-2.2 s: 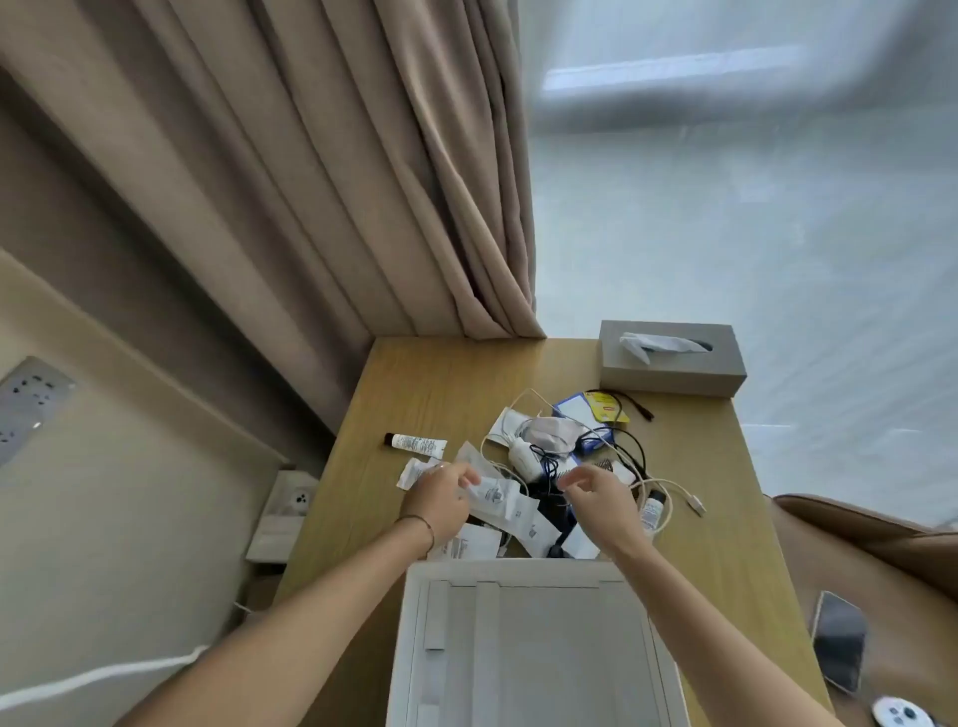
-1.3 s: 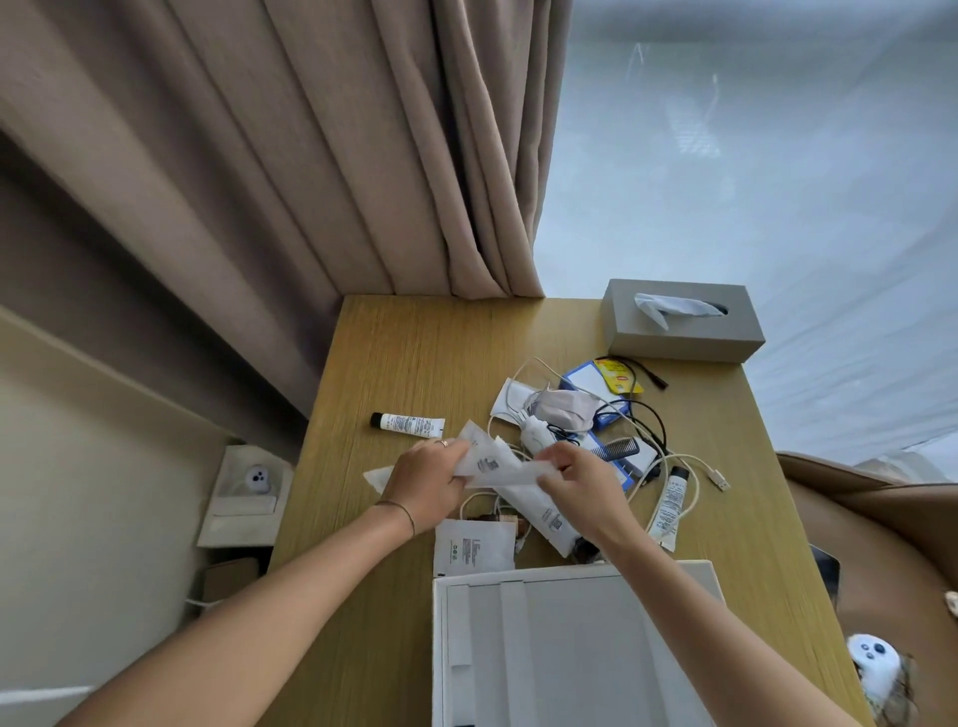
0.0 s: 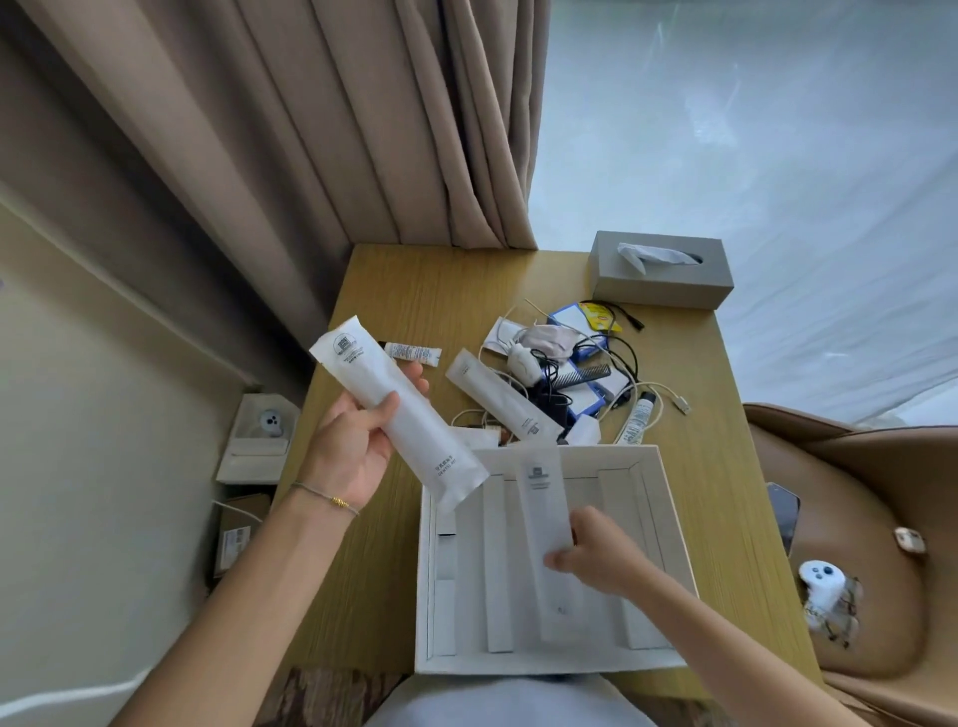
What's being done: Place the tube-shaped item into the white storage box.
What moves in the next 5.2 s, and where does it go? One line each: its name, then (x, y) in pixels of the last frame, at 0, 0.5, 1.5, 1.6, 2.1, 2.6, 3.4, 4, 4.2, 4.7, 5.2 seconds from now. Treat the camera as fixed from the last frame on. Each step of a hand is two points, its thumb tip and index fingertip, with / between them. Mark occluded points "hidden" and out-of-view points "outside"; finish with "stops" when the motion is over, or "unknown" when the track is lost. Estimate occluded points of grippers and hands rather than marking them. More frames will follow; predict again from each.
long white toiletry packet: (549, 540) (533, 563) (569, 545) stops
long white toiletry packet: (401, 414) (434, 478) (534, 587) (536, 594) (531, 574) stops
long white toiletry packet: (504, 399) (504, 399) (504, 399) (504, 399) (504, 399) (490, 391) (514, 355) (582, 445) (591, 521) (593, 555) (597, 554)
small square white sachet: (476, 438) (476, 438) (476, 438) (476, 438) (476, 438) (476, 438) (475, 442) (465, 398) (462, 381) (518, 445) (548, 547)
left hand: (400, 394)/(392, 357) (425, 449)/(432, 432) (575, 529)/(564, 523) (580, 531)/(566, 525) (539, 513)/(548, 502) (465, 413)/(475, 416) (466, 448)/(473, 426) (457, 392)/(457, 391) (458, 377)/(455, 361) (521, 453)/(505, 401) (548, 540)/(545, 507)
right hand: (546, 557)/(548, 550) (527, 571)/(550, 570) (621, 504)/(612, 524) (620, 499)/(611, 519) (555, 405)/(545, 415) (508, 411)/(507, 383) (520, 370)/(525, 360) (567, 452)/(565, 443) (575, 522)/(574, 506) (599, 547)/(595, 548) (631, 561)/(619, 568)

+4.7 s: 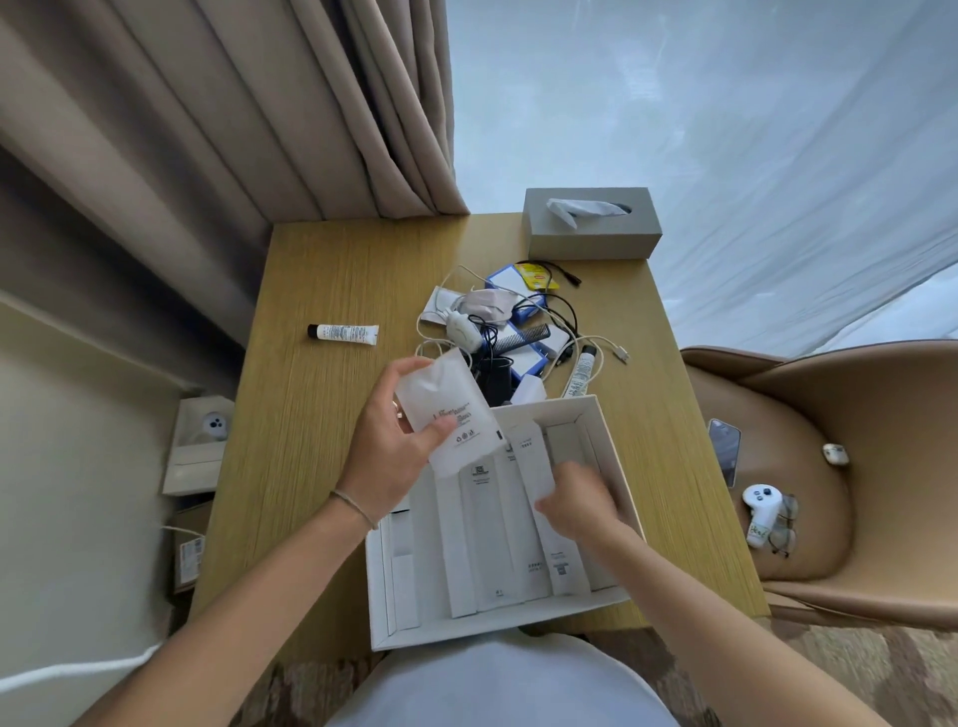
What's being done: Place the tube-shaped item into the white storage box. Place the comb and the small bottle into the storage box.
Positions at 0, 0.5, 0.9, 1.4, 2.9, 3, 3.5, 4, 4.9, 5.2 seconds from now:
small square white sachet: (451, 411) (499, 508) (518, 547) (515, 556) stops
black comb: hidden hidden hidden hidden (649, 334) (660, 352) (652, 388) (583, 406) (484, 536) (483, 554)
white tube with black cap: (579, 372) (579, 372) (579, 372) (579, 372) (579, 372) (579, 372) (586, 371) (558, 325) (451, 463) (490, 510)
left hand: (456, 419)/(432, 368) (498, 502)/(492, 470) (514, 542)/(518, 506) (533, 499)/(538, 474) (570, 360)/(578, 360) (577, 360)/(581, 357) (600, 365)/(594, 351) (582, 322)/(557, 314) (459, 433)/(449, 423) (499, 474)/(490, 469)
right hand: (551, 501)/(547, 503) (582, 510)/(570, 518) (566, 491)/(572, 503) (556, 393)/(555, 408) (699, 297)/(702, 298) (718, 310)/(718, 310) (711, 332)/(704, 335) (621, 339)/(611, 344) (493, 502)/(489, 504) (530, 458)/(513, 457)

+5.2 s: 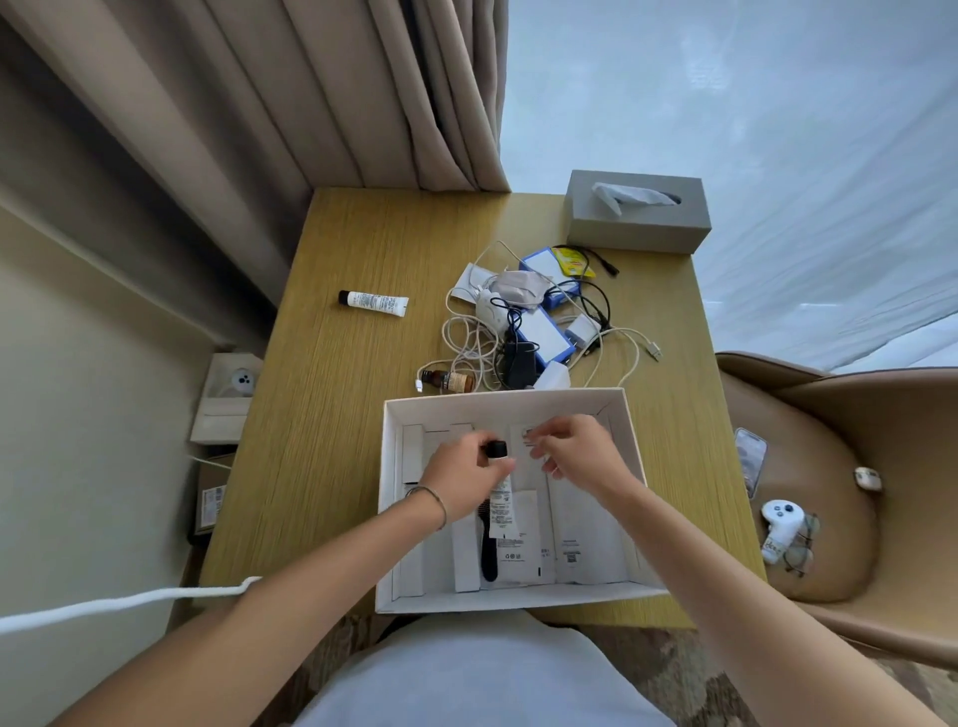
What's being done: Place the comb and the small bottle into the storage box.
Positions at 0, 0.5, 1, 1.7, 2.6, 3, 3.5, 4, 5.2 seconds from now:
white tube with black cap: (501, 492) (511, 517) stops
small brown bottle: (449, 381) (449, 381) (455, 382) (462, 385) (484, 379) (503, 447) (500, 456) hidden (504, 461)
large white charger block: (552, 378) (552, 378) (552, 378) (549, 380) (554, 354) (560, 349) (547, 431) (452, 453) (433, 442)
left hand: (514, 457)/(506, 451) (526, 468)/(517, 458) (479, 332)/(486, 335) (457, 379)/(463, 370) (494, 354)/(493, 334) (516, 434)/(506, 424) (493, 444)/(492, 426) (384, 427)/(398, 424) (385, 324)/(401, 312)
right hand: (547, 444)/(530, 441) (569, 419)/(550, 415) (550, 318)/(533, 319) (581, 361)/(547, 360) (558, 355)/(555, 343) (557, 346)/(561, 354) (547, 428)/(540, 433) (449, 451)/(470, 465) (475, 294)/(472, 302)

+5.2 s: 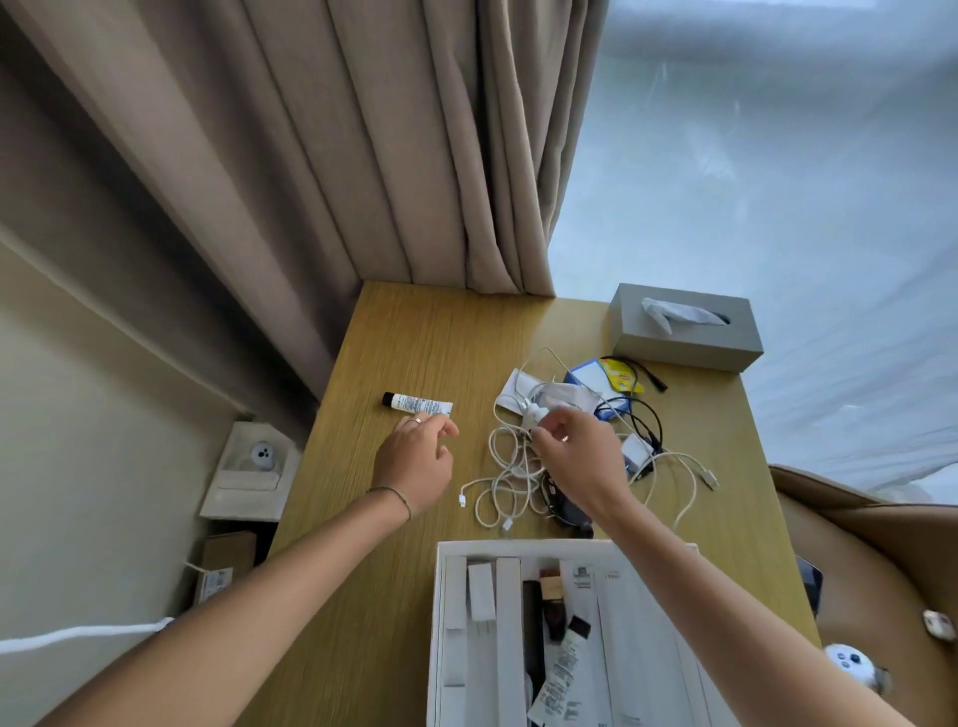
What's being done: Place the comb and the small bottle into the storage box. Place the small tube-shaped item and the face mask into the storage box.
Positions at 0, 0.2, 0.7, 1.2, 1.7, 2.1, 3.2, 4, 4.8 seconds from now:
white tube with black cap: (418, 405) (418, 405) (428, 413) (456, 400) (480, 403) (515, 445) (541, 624) hidden (547, 620)
face mask in clear wrapper: (566, 397) (566, 397) (566, 397) (556, 396) (554, 390) (593, 387) (611, 716) (611, 708) (611, 708)
left hand: (438, 447)/(454, 435) (420, 427)/(445, 412) (421, 422)/(431, 404) (463, 412)/(462, 398) (491, 410)/(490, 402) (516, 435)/(528, 445) (555, 611)/(554, 607) (580, 590)/(590, 576) (588, 445)/(602, 439)
right hand: (539, 431)/(535, 438) (560, 408)/(551, 409) (584, 399)/(571, 389) (562, 397)/(563, 381) (568, 392)/(575, 381) (582, 373)/(587, 373) (609, 696)/(601, 646) (640, 541)/(623, 536) (640, 460)/(632, 436)

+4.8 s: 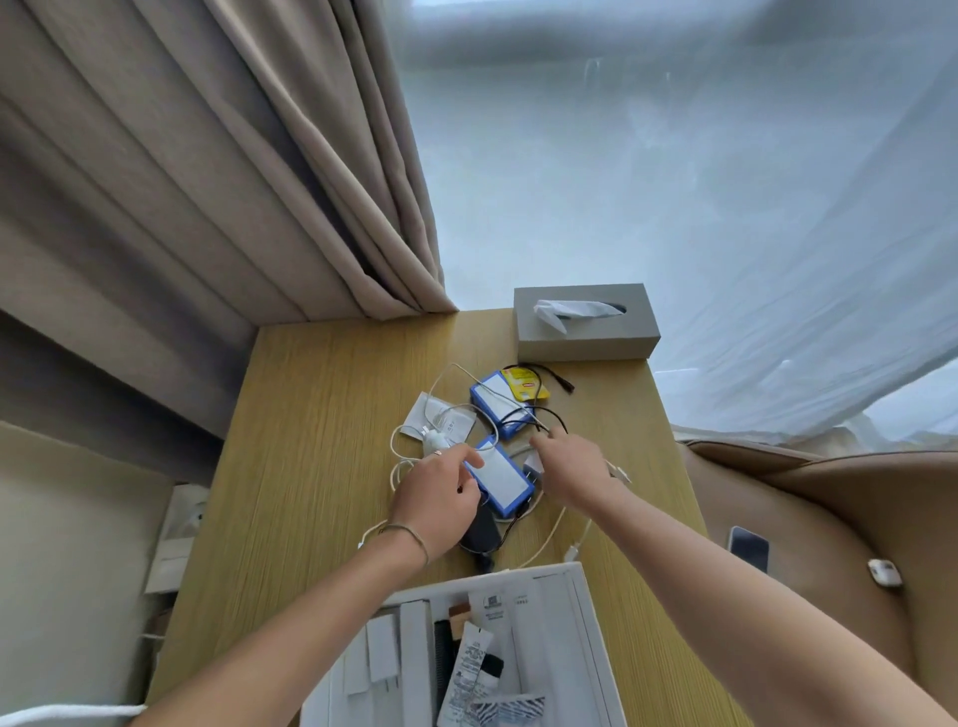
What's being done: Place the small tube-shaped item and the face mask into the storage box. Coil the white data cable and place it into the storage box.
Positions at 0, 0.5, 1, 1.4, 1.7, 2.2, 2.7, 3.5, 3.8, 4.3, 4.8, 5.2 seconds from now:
small white charger cube: (536, 460) (540, 422) (567, 411) (576, 421) (573, 417) (512, 472) (409, 670) (385, 711) (383, 724) stops
yellow sachet: (525, 384) (525, 384) (539, 390) (530, 383) (524, 376) (456, 449) (341, 591) (330, 653) (375, 647) (470, 618) stops
white data cable: (401, 474) (401, 474) (401, 474) (401, 474) (401, 474) (401, 474) (401, 474) (401, 474) (401, 474) (401, 474) (401, 474) (421, 526)
left hand: (467, 473)/(482, 463) (490, 408)/(502, 402) (529, 393)/(529, 373) (511, 378)/(521, 374) (508, 373)/(508, 372) (450, 427)/(444, 454) (318, 576)/(302, 612) (293, 660)/(291, 687) (350, 667)/(351, 673) (469, 625)/(459, 644) (427, 535)/(439, 534) (440, 504)/(433, 494)
right hand: (546, 471)/(536, 446) (535, 423)/(534, 417) (566, 397)/(546, 401) (574, 405)/(555, 407) (560, 418)/(554, 410) (491, 468)/(490, 479) (393, 678)/(416, 704) outside (428, 709)/outside (514, 670)/(505, 686) (500, 542)/(498, 560) (479, 506)/(474, 516)

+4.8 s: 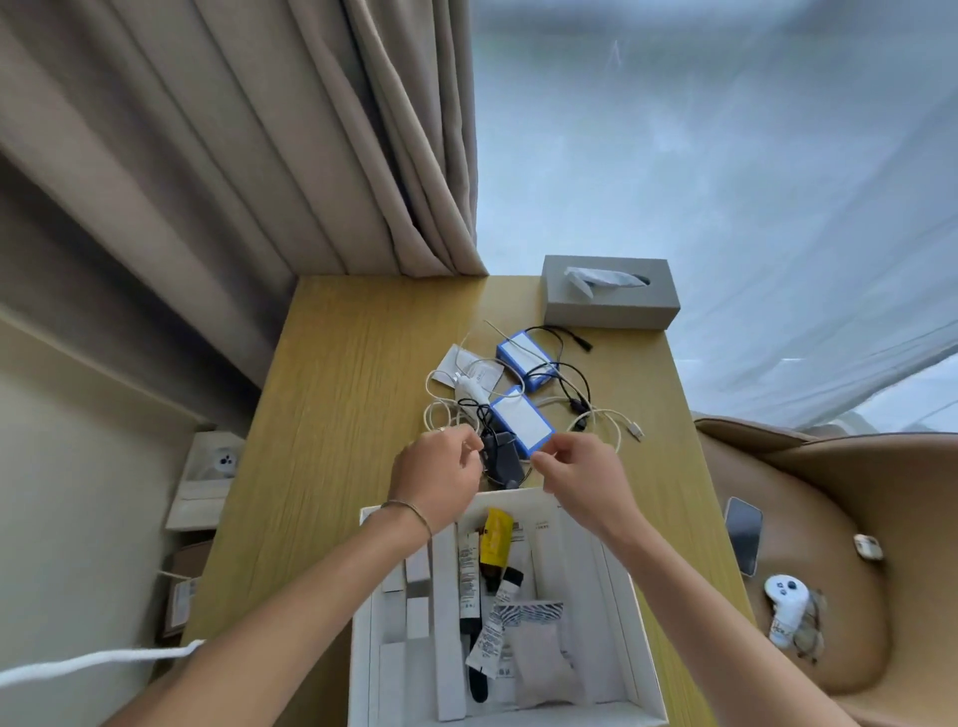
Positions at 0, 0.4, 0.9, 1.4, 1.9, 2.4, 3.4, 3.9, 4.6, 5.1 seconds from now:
white data cable: (446, 415) (453, 457) (456, 430) (418, 345) (330, 416) (235, 361) (285, 389) (12, 395) (360, 443) (339, 460)
left hand: (470, 450)/(479, 451) (472, 438)/(465, 431) (463, 376)/(448, 399) (381, 257)/(394, 261) (271, 330)/(310, 305) (105, 229)/(111, 237) (312, 338)/(316, 423) outside (350, 391)/(422, 449) (327, 409)/(342, 461)
right hand: (537, 457)/(535, 472) (516, 429)/(510, 439) (490, 406)/(493, 380) (396, 406)/(398, 427) (442, 374)/(429, 386) (367, 445)/(384, 484) (400, 397)/(361, 361) (399, 424)/(419, 438) (359, 322)/(348, 369) (447, 427)/(437, 459)

